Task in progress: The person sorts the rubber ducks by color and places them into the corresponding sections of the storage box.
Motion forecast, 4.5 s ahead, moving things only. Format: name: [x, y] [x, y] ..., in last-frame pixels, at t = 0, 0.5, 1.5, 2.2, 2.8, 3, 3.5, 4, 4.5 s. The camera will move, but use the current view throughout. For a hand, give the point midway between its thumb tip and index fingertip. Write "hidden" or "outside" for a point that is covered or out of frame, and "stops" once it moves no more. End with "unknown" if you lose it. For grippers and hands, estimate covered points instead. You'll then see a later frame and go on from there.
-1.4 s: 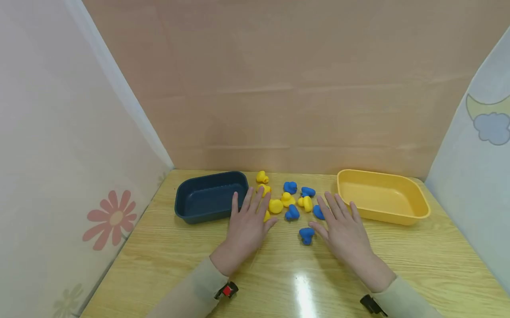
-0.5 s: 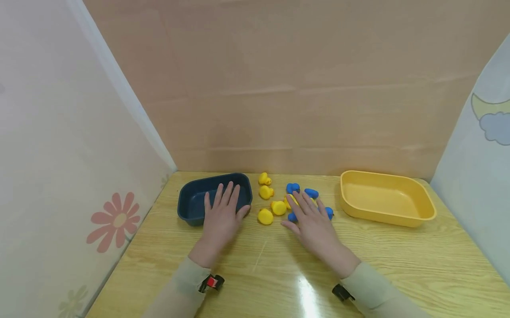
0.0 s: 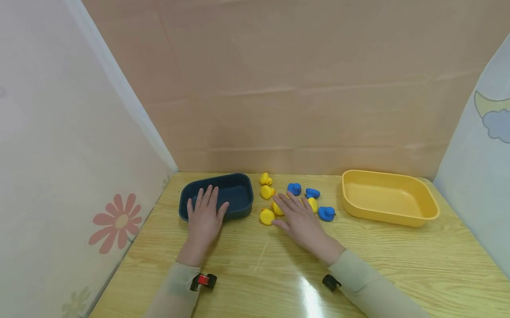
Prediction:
dark blue plastic tray: [216, 198] [216, 198] [219, 195] [226, 197] stops
yellow rubber duck: [267, 216] [267, 216] [267, 216] [273, 208] [257, 192] [253, 194] [249, 198] [242, 191] [242, 191]
left hand: [225, 197] [209, 195] [189, 192] [193, 194] stops
right hand: [277, 211] [274, 213] [271, 217] [280, 209] [265, 194] [260, 197] [256, 202] [259, 198] [276, 187]

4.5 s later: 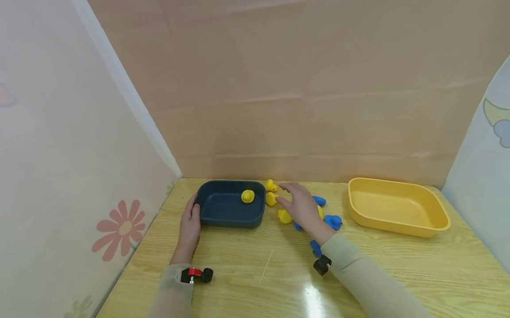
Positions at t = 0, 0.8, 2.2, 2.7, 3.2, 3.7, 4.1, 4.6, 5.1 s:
yellow rubber duck: [272, 200] [272, 199] [273, 197] [274, 185] [255, 196] [247, 212] [250, 209] [249, 208] [247, 213]
right hand: [281, 194] [277, 200] [279, 198] [279, 188] [259, 198] [250, 214] stops

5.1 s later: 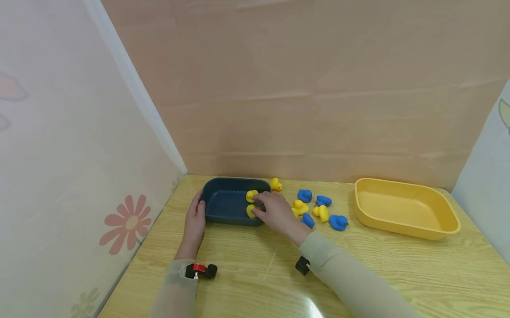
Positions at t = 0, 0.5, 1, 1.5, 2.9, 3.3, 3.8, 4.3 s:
right hand: [255, 208] [271, 191] [283, 184] [278, 186] [279, 188] [280, 189] [286, 179] [279, 176]

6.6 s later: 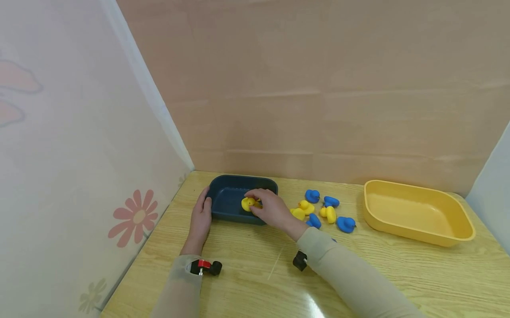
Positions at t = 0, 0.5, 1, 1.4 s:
right hand: [250, 204] [249, 205] [249, 204] [263, 197]

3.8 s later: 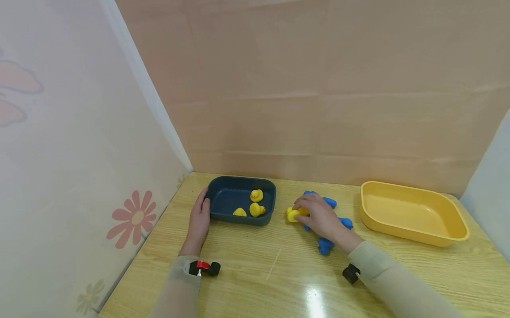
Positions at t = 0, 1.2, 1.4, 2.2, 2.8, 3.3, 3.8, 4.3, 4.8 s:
yellow rubber duck: [294, 215] [280, 200] [272, 199] [248, 194] [245, 197] [244, 200] stops
right hand: [298, 216] [284, 203] [277, 200] [253, 197] [251, 199] [250, 202] [250, 204] [251, 203] [257, 199]

